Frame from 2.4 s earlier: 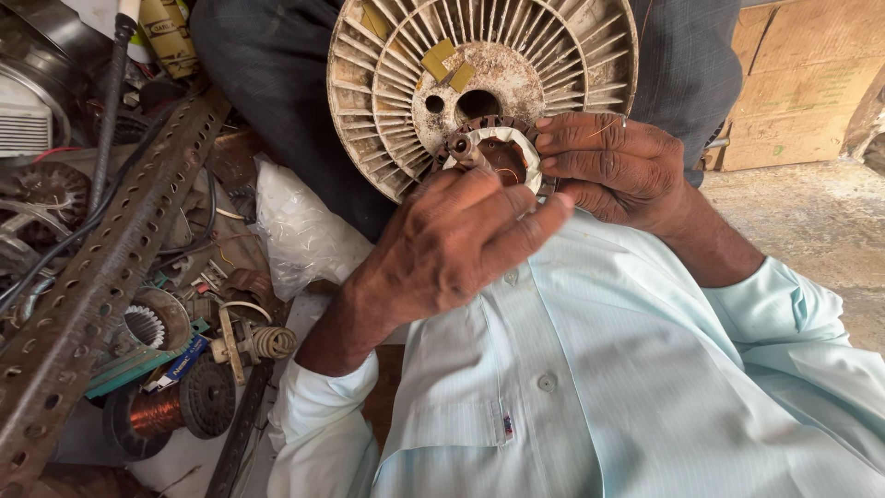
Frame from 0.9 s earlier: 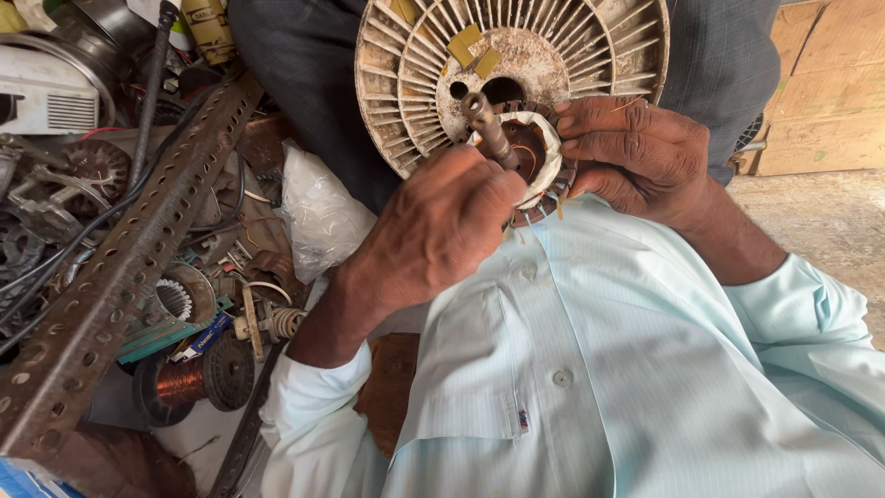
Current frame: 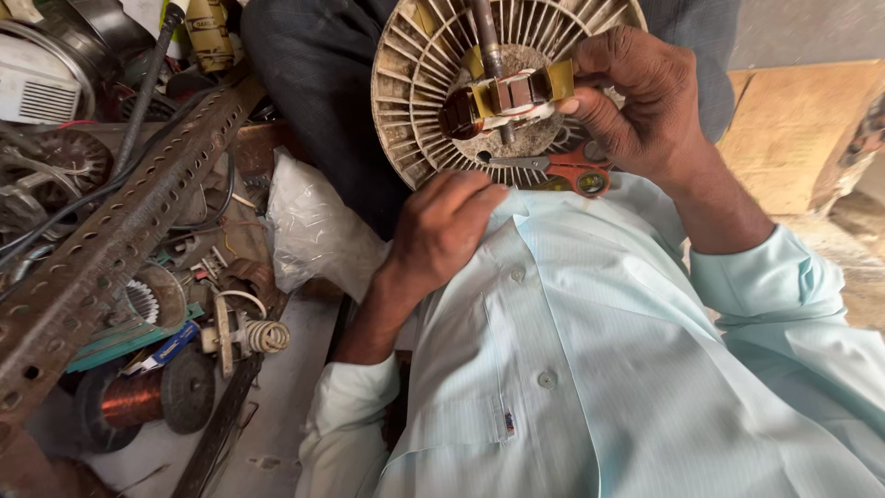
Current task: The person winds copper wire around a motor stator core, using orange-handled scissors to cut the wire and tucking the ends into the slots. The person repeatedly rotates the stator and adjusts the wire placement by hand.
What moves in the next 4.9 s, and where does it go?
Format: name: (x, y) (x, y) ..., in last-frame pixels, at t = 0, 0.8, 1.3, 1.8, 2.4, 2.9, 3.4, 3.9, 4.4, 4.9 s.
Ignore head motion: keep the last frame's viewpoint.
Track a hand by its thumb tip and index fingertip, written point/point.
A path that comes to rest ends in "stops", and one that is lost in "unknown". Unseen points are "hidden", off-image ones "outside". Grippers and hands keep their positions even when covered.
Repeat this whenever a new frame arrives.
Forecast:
motor stator core with shaft: (503, 100) (518, 128) (521, 153) (520, 141) (521, 136) stops
orange-handled scissors: (560, 167) (357, 164) (484, 219) (508, 200) (511, 201) (392, 117) (376, 124) (412, 179) (492, 179) (382, 137)
thin copper wire strand: hidden (539, 105) (544, 140) (542, 128) (543, 119) stops
left hand: (485, 202)/(499, 186) (419, 197)/(403, 178) (513, 232)/(487, 209) (517, 206)/(503, 201) (515, 193)/(502, 196) (422, 154)/(425, 149) (435, 144)/(443, 154) (456, 213)/(464, 179) (489, 190)/(507, 151) (441, 148)/(435, 145)
right hand: (557, 105)/(575, 74) (577, 155)/(558, 122) (568, 175)/(561, 153) (567, 173)/(560, 145) (576, 161)/(562, 136) (578, 162)/(562, 137) (577, 166)/(563, 138) (581, 155)/(564, 129) stops

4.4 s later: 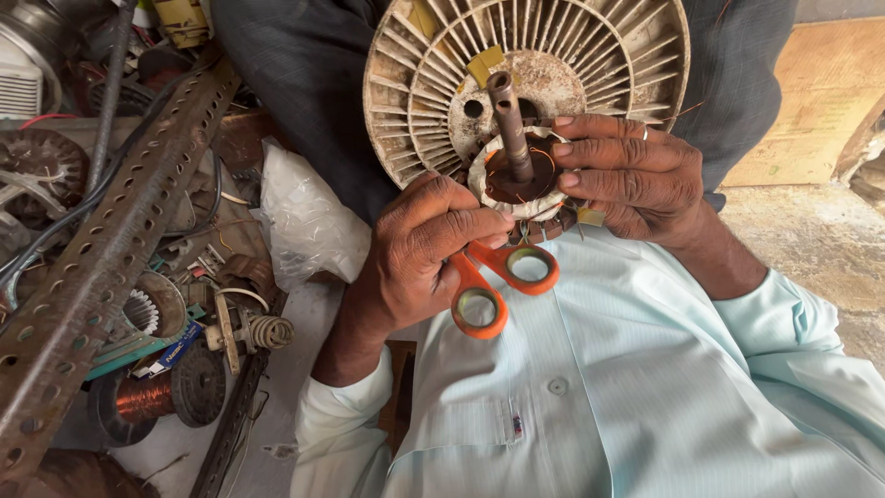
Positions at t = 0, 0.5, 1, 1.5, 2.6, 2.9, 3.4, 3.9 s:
orange-handled scissors: (484, 263) (351, 241) (442, 252) (487, 275) (505, 282) (506, 279) (509, 275) (516, 267)
thin copper wire strand: (548, 160) (548, 162) (549, 163) (545, 165) (556, 157) (556, 155) (554, 150) (551, 140)
left hand: (482, 245)/(503, 217) (426, 221)/(419, 213) (499, 237)/(479, 225) (514, 264)/(497, 242) (529, 267)/(515, 259) (523, 275)/(517, 255) (527, 259)/(517, 254) (526, 242)/(518, 245)
right hand: (581, 209)/(566, 180) (587, 212)/(570, 181) (585, 216)/(569, 183) (581, 213)/(567, 184) (592, 208)/(578, 176) (595, 210)/(580, 174) (593, 209)/(577, 170) (591, 204)/(577, 165)

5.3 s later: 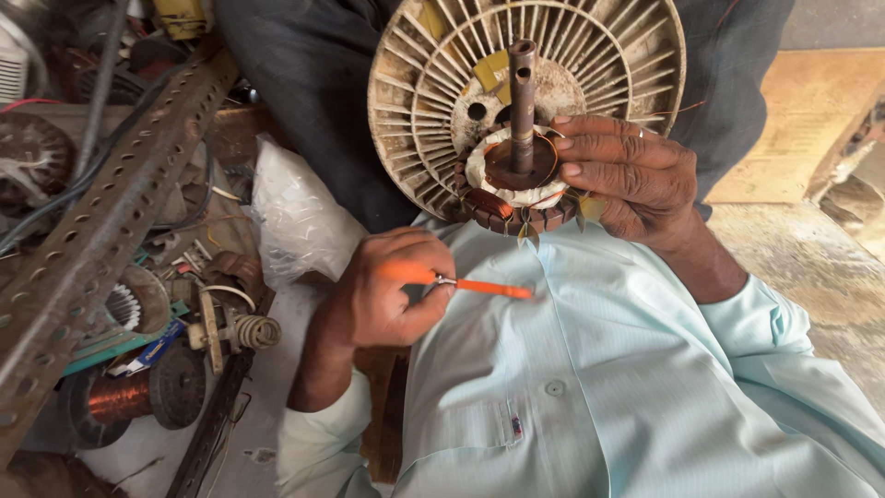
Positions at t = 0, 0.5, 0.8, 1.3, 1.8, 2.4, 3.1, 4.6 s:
motor stator core with shaft: (520, 172) (525, 172) (533, 165) (522, 173) (524, 172) (524, 175) (522, 190) (475, 130)
orange-handled scissors: (445, 281) hidden hidden hidden (451, 229) stops
left hand: (443, 286)/(439, 270) (518, 210)/(527, 173) (547, 220)/(569, 174) (478, 191)/(496, 170) (500, 166)/(481, 152) (521, 213)/(521, 194) (466, 160)/(486, 161) (427, 138)/(399, 71)
right hand: (590, 214)/(570, 173) (580, 212)/(567, 174) (582, 214)/(564, 174) (582, 209)/(565, 176) (587, 208)/(571, 171) (582, 210)/(568, 177) (576, 203)/(567, 162) (538, 196)/(552, 168)

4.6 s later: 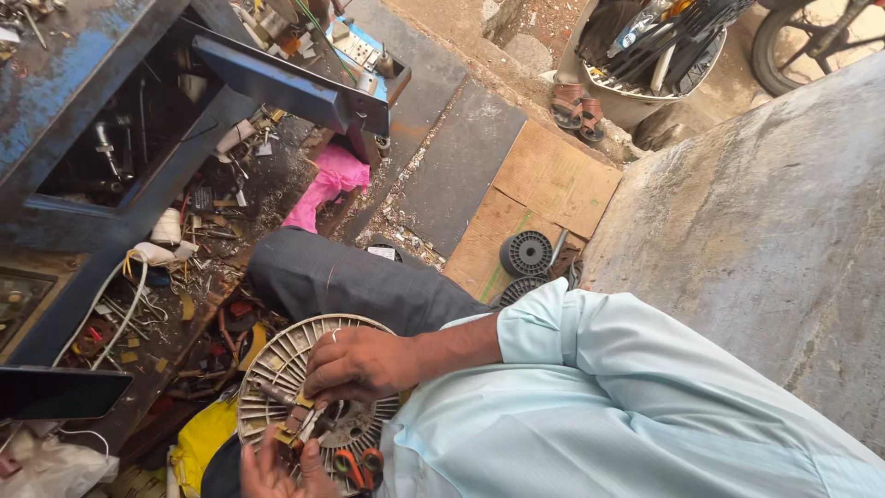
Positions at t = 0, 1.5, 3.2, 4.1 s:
motor stator core with shaft: (300, 419) (305, 441) hidden (286, 449)
left hand: (312, 444)/(259, 446) (317, 442)/(296, 442) (333, 401)/(318, 389) (304, 458)/(278, 447)
right hand: (327, 409)/(312, 397) (403, 36)/outside (529, 299)/(534, 286) (315, 442)/(292, 435)

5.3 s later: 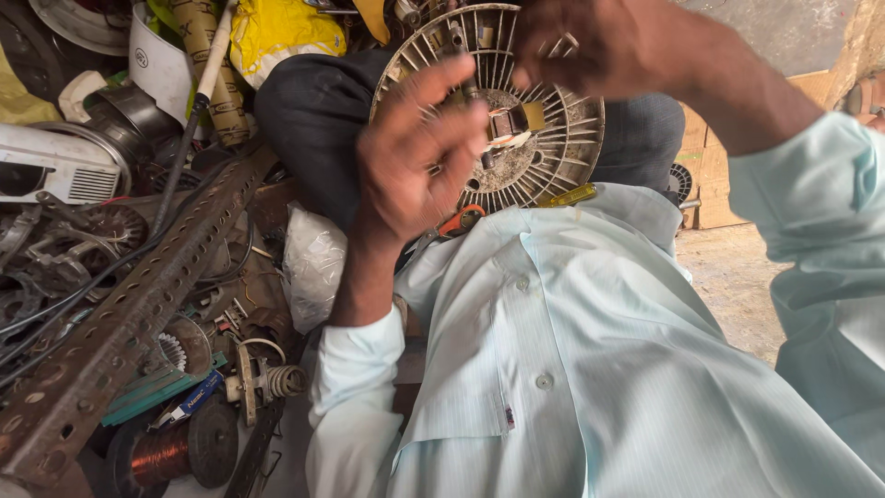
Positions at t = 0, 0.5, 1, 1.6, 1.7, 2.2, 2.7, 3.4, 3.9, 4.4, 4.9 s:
thin copper wire strand: (509, 91) (557, 136) (563, 114) (571, 87) hidden hidden hidden hidden hidden hidden hidden
left hand: (478, 134)/(471, 113) (485, 152)/(486, 142) (482, 82)/(471, 71) (501, 154)/(501, 138) (486, 144)/(474, 145) (506, 163)/(501, 154) (500, 157)/(513, 125) (496, 139)/(491, 131) (522, 174)/(515, 143) (503, 168)/(505, 162) (504, 170)/(502, 153)
right hand: (527, 82)/(515, 70) (561, 156)/(550, 147) (506, 120)/(522, 125) (569, 100)/(570, 92) (510, 23)/(526, 12) (539, 60)/(544, 47) (571, 90)/(579, 76) (516, 39)/(533, 22) (551, 51)/(553, 40) (566, 82)/(563, 69) (608, 103)/(604, 83)

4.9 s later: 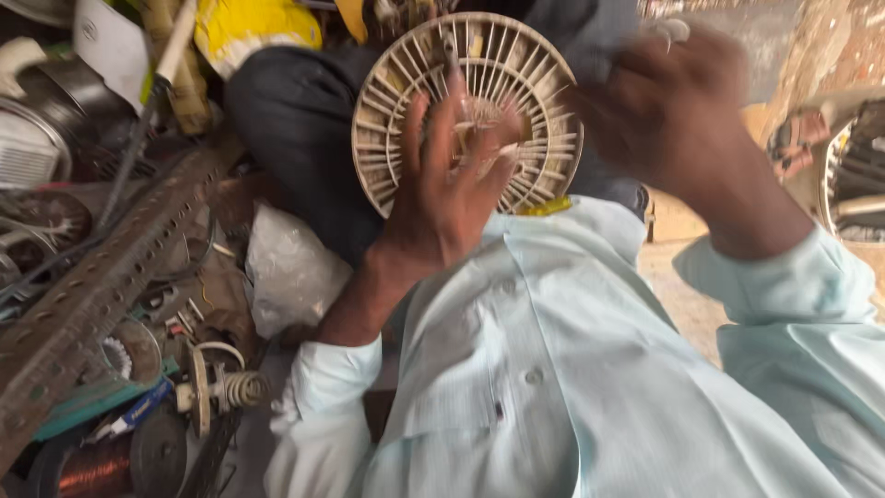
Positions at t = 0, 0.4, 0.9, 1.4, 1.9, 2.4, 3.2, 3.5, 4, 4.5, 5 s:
motor stator core with shaft: (477, 136) (477, 136) (477, 136) (483, 159) (484, 138) stops
thin copper wire strand: hidden hidden hidden hidden hidden (538, 111) hidden hidden (522, 129) (526, 129) (532, 129)
left hand: (502, 175)/(502, 158) (472, 95)/(474, 78) (488, 177)/(466, 137) (478, 167)/(458, 157) (489, 185)/(480, 160) (508, 168)/(501, 154) (492, 166)/(486, 157) (471, 93)/(454, 85) (490, 174)/(495, 156) (484, 71)/(460, 58) (500, 73)/(487, 58)
right hand: (596, 122)/(594, 102) (529, 200)/(529, 191) (546, 72)/(566, 34) (512, 176)/(506, 156) (512, 142)/(499, 121) (544, 108)/(540, 97) (507, 70)/(515, 58) (508, 157)/(507, 154) (542, 130)/(536, 113) (518, 82)/(502, 53) (512, 40)/(502, 39)

